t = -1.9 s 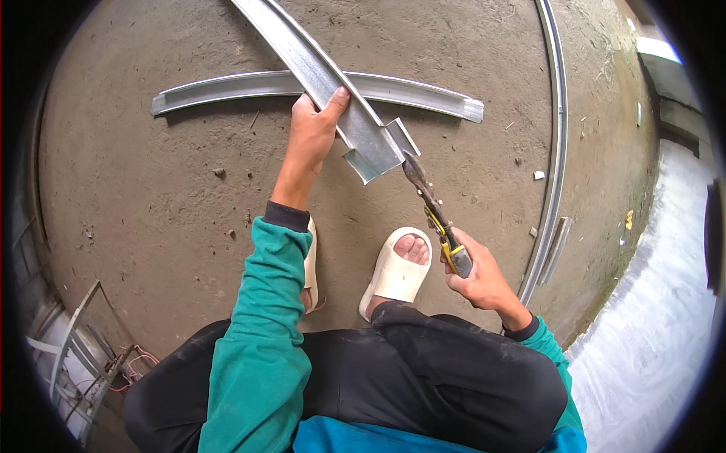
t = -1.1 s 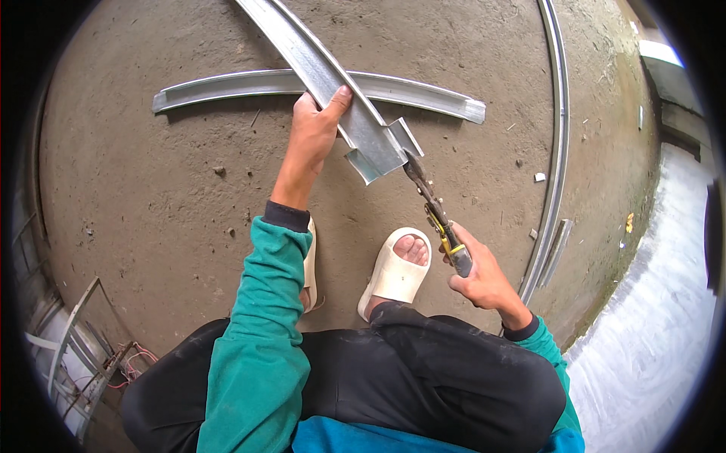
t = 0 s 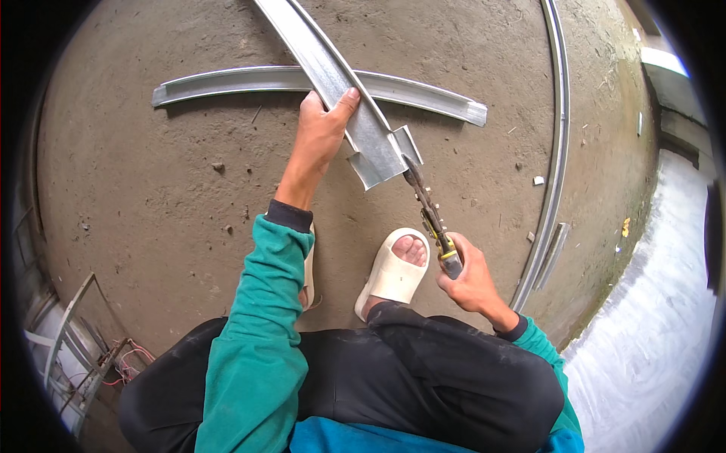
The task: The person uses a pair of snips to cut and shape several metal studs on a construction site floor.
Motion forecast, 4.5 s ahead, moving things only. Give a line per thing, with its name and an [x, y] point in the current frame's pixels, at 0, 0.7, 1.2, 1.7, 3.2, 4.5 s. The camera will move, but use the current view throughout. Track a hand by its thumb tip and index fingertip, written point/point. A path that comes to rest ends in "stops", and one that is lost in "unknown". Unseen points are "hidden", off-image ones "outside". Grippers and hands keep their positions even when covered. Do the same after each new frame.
left hand: [357, 88]/[356, 90] [354, 91]/[352, 91] [356, 88]/[354, 88] [357, 88]/[355, 88] [359, 89]/[358, 91] [340, 80]/[341, 78]
right hand: [440, 274]/[440, 244] [450, 289]/[445, 246] [449, 283]/[443, 245] [450, 283]/[443, 246] [439, 273]/[441, 240] [448, 286]/[450, 237]

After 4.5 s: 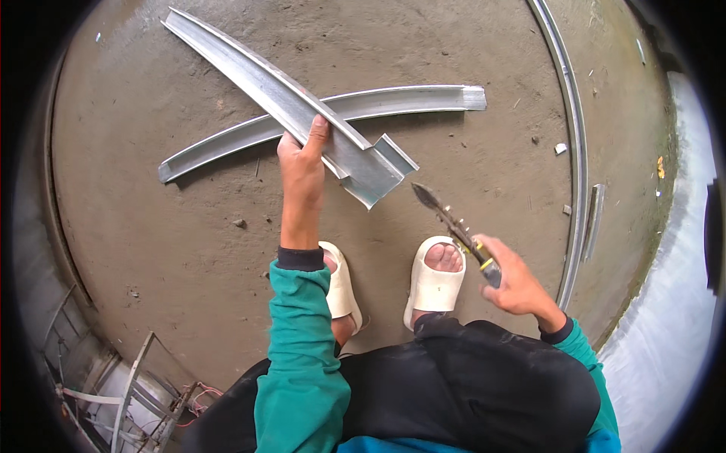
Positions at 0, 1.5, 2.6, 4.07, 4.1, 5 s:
galvanized metal stud with notched end: [284, 100] [304, 103] [307, 106] stops
yellow-handled tin snips: [457, 230] [470, 227] [467, 225] [461, 223] [461, 223] [464, 209]
left hand: [317, 116]/[321, 111] [346, 117]/[348, 118] [348, 118]/[351, 119] [350, 122]/[353, 122] [351, 122]/[354, 122] [357, 123]/[358, 126]
right hand: [486, 289]/[479, 239] [499, 295]/[479, 233] [495, 294]/[478, 229] [489, 288]/[473, 234] [487, 288]/[471, 236] [479, 250]/[495, 216]

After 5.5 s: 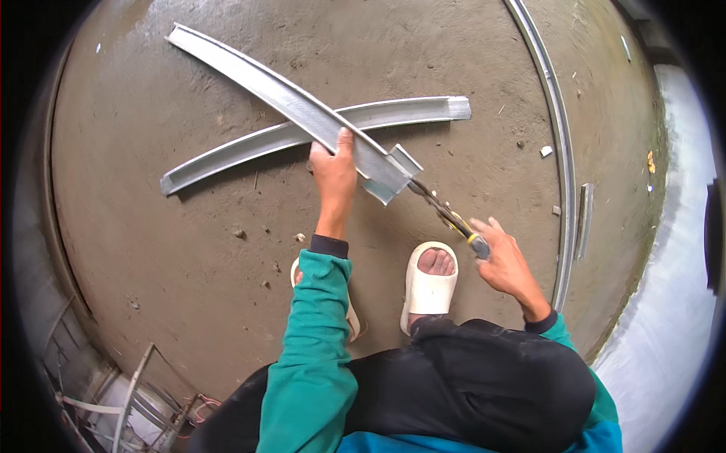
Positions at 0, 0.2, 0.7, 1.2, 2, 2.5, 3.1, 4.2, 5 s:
galvanized metal stud with notched end: [290, 102] [274, 103] [232, 114] [241, 119] [262, 106] [276, 108] [295, 113] [304, 116] [313, 115]
yellow-handled tin snips: [446, 214] [463, 226] [437, 203] [428, 204] [413, 266] [419, 246] [426, 242] stops
left hand: [344, 128]/[340, 128] [317, 122]/[318, 121] [263, 147]/[272, 129] [243, 143]/[283, 135] [278, 114]/[288, 111] [281, 95]/[297, 105] [297, 98]/[313, 111] [300, 97]/[315, 119] [309, 98]/[322, 114]
right hand: [485, 258]/[475, 239] [484, 272]/[480, 253] [444, 251]/[448, 230] [444, 245]/[453, 213] [459, 317]/[435, 273] [460, 308]/[437, 256] [460, 302]/[438, 269] [462, 299]/[437, 262] [461, 295]/[447, 274]

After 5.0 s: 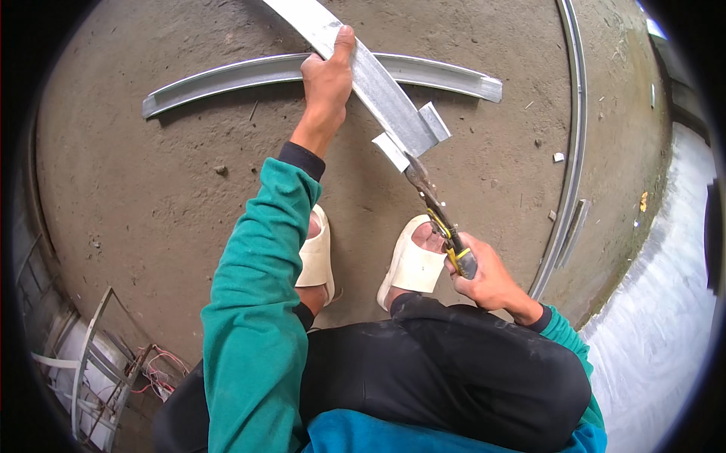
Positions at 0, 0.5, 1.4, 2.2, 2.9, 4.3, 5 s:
galvanized metal stud with notched end: [344, 51] [355, 52] [357, 56] [363, 58] [366, 54] [351, 47] [360, 46]
yellow-handled tin snips: [439, 215] [442, 216] [440, 218] [440, 221] [442, 218] [443, 232] [443, 225]
left hand: [346, 31]/[352, 53] [362, 31]/[366, 55] [363, 34]/[365, 55] [370, 37]/[372, 55] [371, 34]/[376, 52] [355, 28]/[362, 42] [362, 30]/[371, 41]
right hand: [459, 278]/[448, 253] [459, 278]/[451, 252] [453, 276]/[446, 252] [451, 279]/[446, 253] [447, 273]/[448, 256] [470, 294]/[454, 252] [459, 286]/[455, 264]

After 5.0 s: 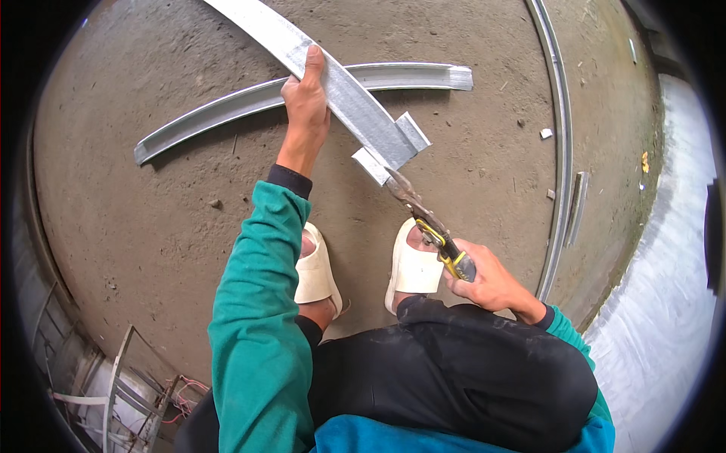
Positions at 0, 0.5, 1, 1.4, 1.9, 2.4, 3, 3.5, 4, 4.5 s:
galvanized metal stud with notched end: [318, 66] [323, 72] [331, 70] [334, 74] [339, 77] [339, 70] [331, 59] [327, 65] [326, 63] [328, 52]
yellow-handled tin snips: [430, 224] [430, 219] [433, 217] [426, 221] [425, 223] [432, 219] [428, 223] [423, 224] [422, 223] [438, 193]
left hand: [313, 50]/[328, 58] [325, 56]/[336, 65] [335, 53]/[343, 64] [336, 56]/[345, 66] [341, 59]/[349, 70] [353, 65]/[354, 71] [341, 29]/[336, 40] [338, 38]/[333, 48] [339, 40]/[335, 50] [349, 41]/[344, 52]
right hand: [456, 283]/[449, 262] [451, 274]/[444, 252] [449, 272]/[443, 250] [438, 275]/[436, 255] [433, 274]/[434, 254] [445, 269]/[444, 251] [447, 272]/[440, 250] [437, 271]/[428, 248] [432, 271]/[433, 254] [443, 246]/[438, 226]

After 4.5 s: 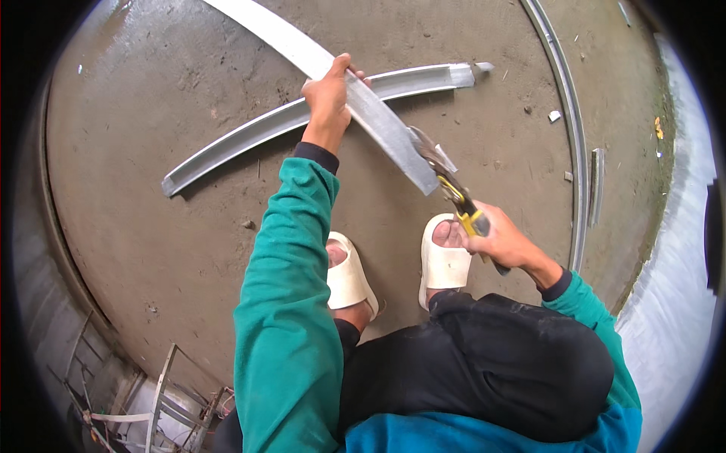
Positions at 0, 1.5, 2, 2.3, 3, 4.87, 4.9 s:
galvanized metal stud with notched end: [330, 70] [370, 55] [373, 50] [329, 69] [341, 79] [354, 82] [355, 81]
yellow-handled tin snips: [455, 191] [493, 197] [502, 198] [474, 208] [475, 213] [474, 208] [475, 208]
left hand: [348, 57]/[346, 68] [356, 29]/[361, 37] [351, 28]/[355, 33] [331, 42]/[329, 49] [329, 44]/[321, 55] [335, 41]/[335, 49] [335, 41]/[335, 49]
right hand: [465, 242]/[459, 223] [506, 262]/[486, 231] [514, 262]/[496, 221] [488, 271]/[489, 225] [493, 273]/[490, 229] [492, 261]/[485, 231] [492, 261]/[485, 232]

